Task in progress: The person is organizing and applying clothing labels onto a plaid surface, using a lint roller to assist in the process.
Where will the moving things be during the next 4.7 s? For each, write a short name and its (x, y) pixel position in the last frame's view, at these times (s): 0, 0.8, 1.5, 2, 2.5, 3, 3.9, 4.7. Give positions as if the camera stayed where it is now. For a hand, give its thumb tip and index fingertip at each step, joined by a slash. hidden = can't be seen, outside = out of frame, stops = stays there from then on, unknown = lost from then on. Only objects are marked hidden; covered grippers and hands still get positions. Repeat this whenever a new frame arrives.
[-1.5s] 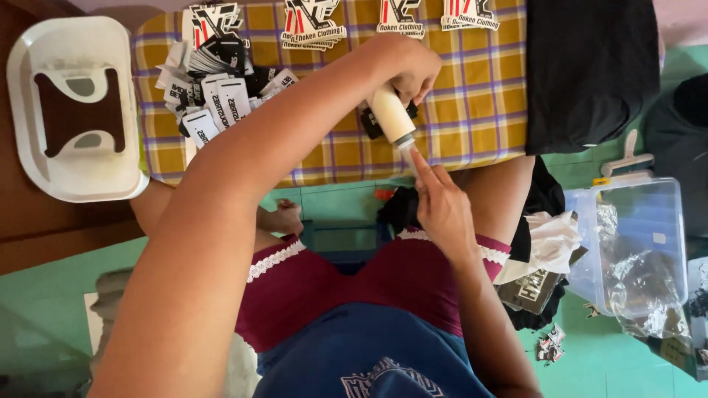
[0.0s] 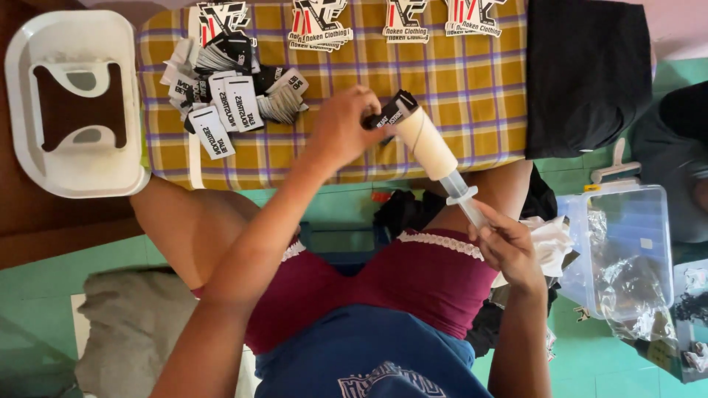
lint roller: (428, 145) (435, 90) (450, 103) (456, 84) (457, 76) (444, 61) (491, 80) (426, 123)
black clothing label: (391, 114) (393, 117) (383, 82) (383, 79) (381, 71) stops
black clothing label with white back: (211, 133) (211, 133) (211, 133) (211, 133) (211, 133) (204, 136) (383, 139) (387, 135)
left hand: (387, 132)/(373, 119) (389, 134)/(386, 123) (374, 96)/(374, 86) (383, 92)/(379, 79) (381, 89)/(374, 76) (214, 147)/(178, 155) (372, 148)/(377, 139) (392, 158)/(387, 126)
right hand: (484, 229)/(476, 200) (452, 189)/(453, 162) (457, 172)/(461, 145) (460, 158)/(466, 130) (463, 149)/(469, 120) (456, 132)/(463, 104) (483, 152)/(476, 133) (432, 164)/(448, 127)

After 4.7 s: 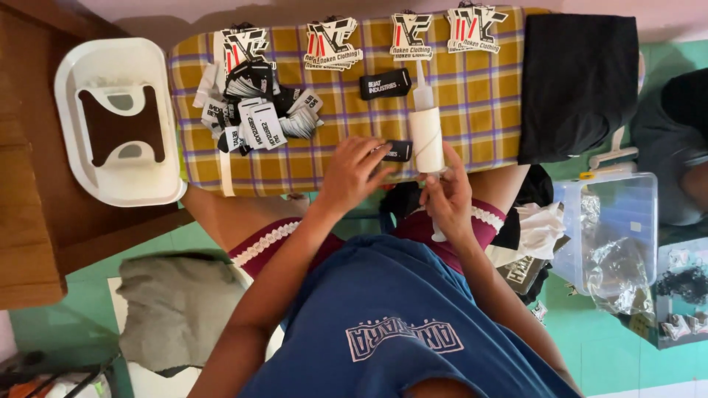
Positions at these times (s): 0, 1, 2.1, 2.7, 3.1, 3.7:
lint roller: (427, 140) (444, 162) (450, 196) (445, 192) stops
left hand: (397, 170)/(393, 144) (385, 184)/(386, 168) stops
right hand: (431, 177)/(446, 144) (436, 200)/(445, 202) (436, 225)/(445, 231) stops

